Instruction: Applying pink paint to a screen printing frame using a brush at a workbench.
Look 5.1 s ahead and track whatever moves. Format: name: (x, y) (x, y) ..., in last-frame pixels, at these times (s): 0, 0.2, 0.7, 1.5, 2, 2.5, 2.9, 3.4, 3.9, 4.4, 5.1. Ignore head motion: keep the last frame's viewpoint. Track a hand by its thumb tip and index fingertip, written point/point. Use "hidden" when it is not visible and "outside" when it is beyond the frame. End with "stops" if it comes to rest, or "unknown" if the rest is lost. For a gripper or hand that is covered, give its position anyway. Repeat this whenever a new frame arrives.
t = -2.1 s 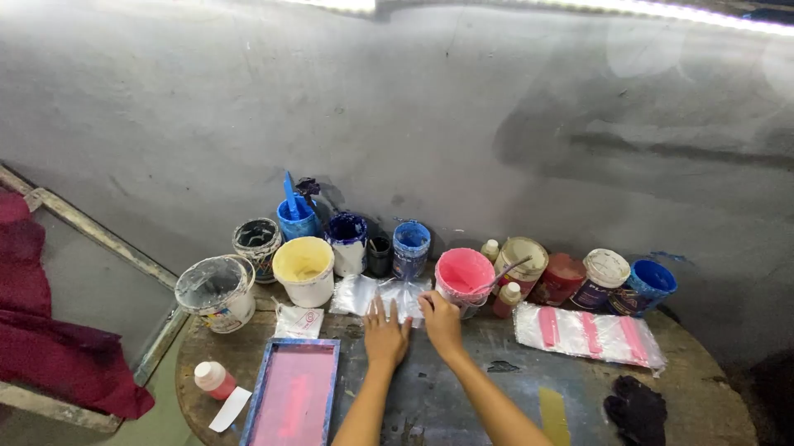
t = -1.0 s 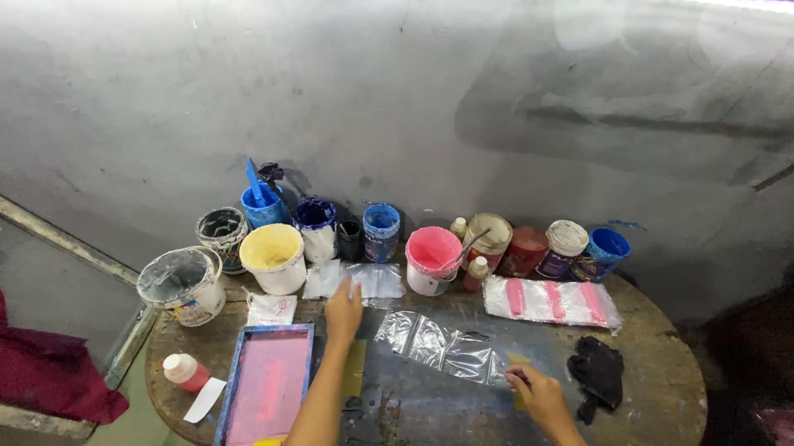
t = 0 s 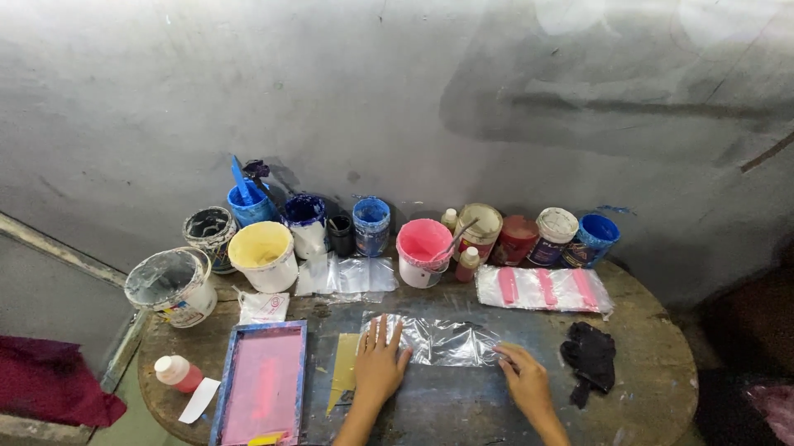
clear plastic sheet: (433, 341) (427, 343) (414, 345) (413, 350) (417, 346) (403, 347) stops
left hand: (411, 348)/(399, 320) (404, 361)/(392, 331) (397, 362)/(389, 330) (385, 368)/(371, 336) (397, 360)/(380, 330) (389, 363)/(373, 330) (380, 358)/(372, 330) (368, 355)/(348, 329) (371, 354)/(351, 327) (402, 351)/(392, 324) (380, 353)/(370, 324)
right hand: (500, 361)/(493, 349) (504, 357)/(495, 345) (407, 365)/(413, 335) (448, 364)/(463, 334) (448, 362)/(468, 334) (393, 366)/(405, 335) (444, 354)/(459, 325) (468, 347)/(481, 322) (470, 348)/(479, 320) (408, 358)/(406, 333) (422, 367)/(430, 334)

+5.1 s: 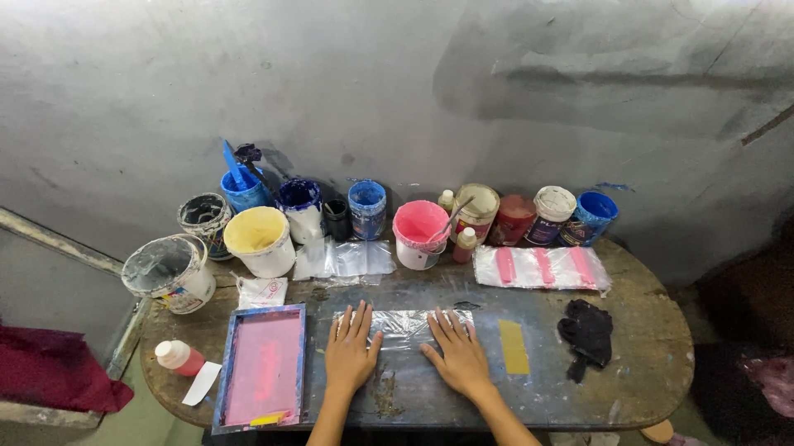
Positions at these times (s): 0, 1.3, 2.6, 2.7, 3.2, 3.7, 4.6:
blue screen printing frame with pink mesh: (263, 365) (263, 365) (263, 365) (270, 367) (305, 352) (428, 336) (441, 338)
small yellow squeegee: (266, 420) (266, 420) (266, 420) (266, 420) (318, 405) (443, 385) (463, 380)
left hand: (380, 335)/(369, 306) (377, 339)/(370, 320) (240, 374)/(214, 373) (239, 377)/(215, 381) (263, 371)/(261, 379) (371, 345)/(350, 319) (365, 349)/(344, 321)
right hand: (421, 347)/(430, 315) (457, 342)/(475, 314) (317, 388)/(317, 368) (308, 389)/(312, 367) (334, 376)/(347, 367) (458, 360)/(465, 350) (474, 354)/(479, 342)

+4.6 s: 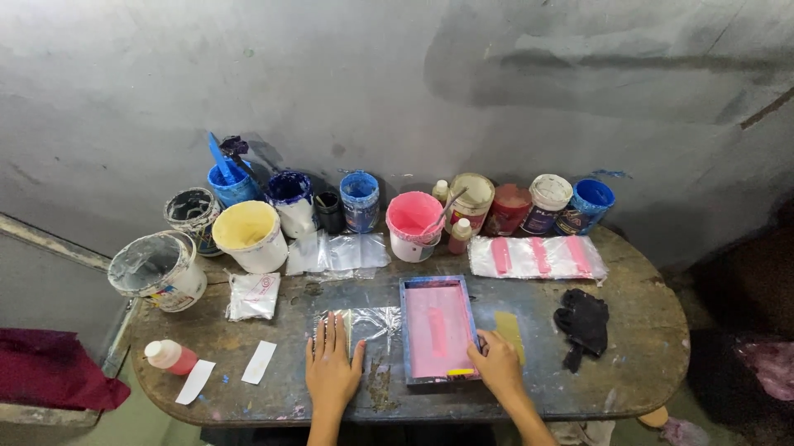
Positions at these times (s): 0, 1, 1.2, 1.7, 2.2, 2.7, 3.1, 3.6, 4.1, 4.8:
long pink-stained brush: (443, 211) (443, 211) (443, 211) (468, 217) (502, 229) (508, 233) (514, 235) (534, 304) (520, 321) (514, 330)
left hand: (361, 343)/(339, 315) (398, 349)/(381, 318) (396, 349)/(381, 319) (394, 349)/(379, 319) (393, 350)/(374, 320) (396, 352)/(375, 320) (429, 388)/(397, 326) (428, 385)/(404, 329) (428, 385)/(406, 330) (428, 385)/(410, 333)
right hand: (471, 345)/(476, 332) (463, 295)/(476, 282) (440, 228)/(456, 210) (479, 209)/(470, 215) (529, 229)/(512, 227) (535, 235)/(519, 232) (543, 237)/(527, 234) (570, 302)/(547, 306) (550, 314)/(529, 321) (533, 329)/(522, 332)

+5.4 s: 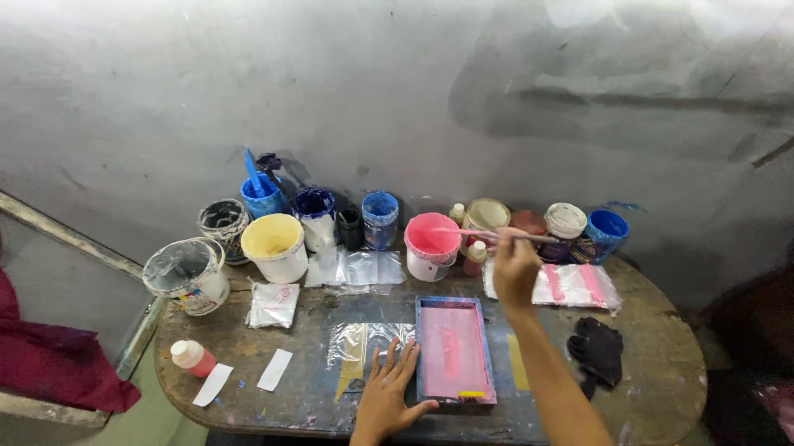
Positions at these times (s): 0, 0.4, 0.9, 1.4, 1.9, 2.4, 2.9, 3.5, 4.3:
long pink-stained brush: (494, 234) (461, 251) stops
small yellow squeegee: (470, 394) (470, 394) (466, 382) (459, 375) (455, 342) (445, 333) (446, 321) (442, 314) (444, 308)
left hand: (439, 403)/(418, 345) (439, 401)/(409, 340) (462, 415)/(422, 339) (463, 401)/(413, 340) stops
right hand: (506, 234)/(499, 232) (462, 264)/(472, 257) (470, 380)/(465, 376) (458, 374)/(462, 382) (458, 340)/(473, 354) (445, 338)/(451, 336) (444, 321)/(448, 338) (444, 322)/(448, 326) (445, 307)/(454, 322)

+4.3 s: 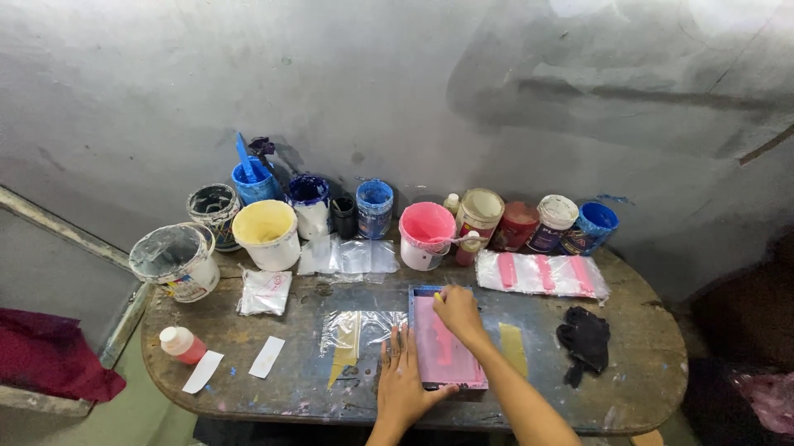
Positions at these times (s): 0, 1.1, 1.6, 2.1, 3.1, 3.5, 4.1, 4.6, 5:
small yellow squeegee: (438, 299) (440, 307) (437, 299) (436, 327) (448, 309) (455, 374) (457, 315) (464, 366) (448, 300)
right hand: (439, 297)/(448, 312) (437, 307)/(452, 315) (436, 304)/(437, 303) (442, 334)/(440, 332) (450, 317)/(447, 315) (468, 377)/(458, 377) (458, 321)/(455, 320) (468, 367)/(469, 371) (448, 307)/(447, 301)

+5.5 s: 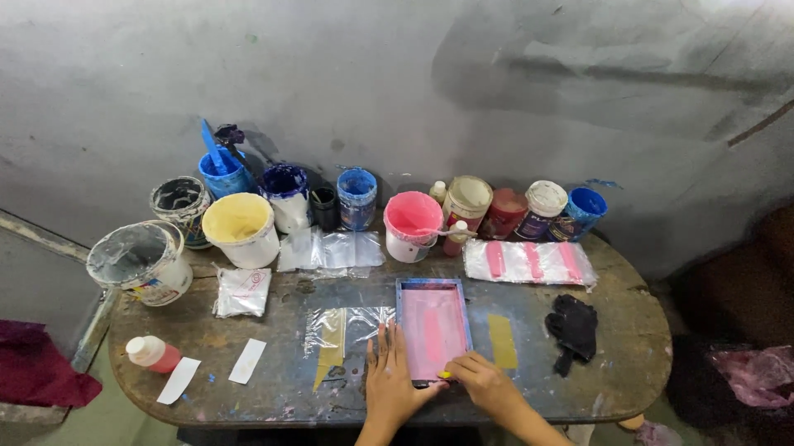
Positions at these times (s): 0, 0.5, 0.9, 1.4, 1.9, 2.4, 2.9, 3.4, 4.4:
small yellow squeegee: (445, 374) (426, 294) (433, 372) (416, 292) (422, 368) (410, 316) (423, 319) (426, 327) (442, 324)
right hand: (458, 373)/(448, 372) (425, 299)/(425, 296) (437, 379)/(434, 374) (427, 298)/(415, 295) (429, 376)/(426, 374) (436, 321)/(408, 316) (431, 318)/(419, 321) (432, 335)/(426, 328) (450, 330)/(440, 321)

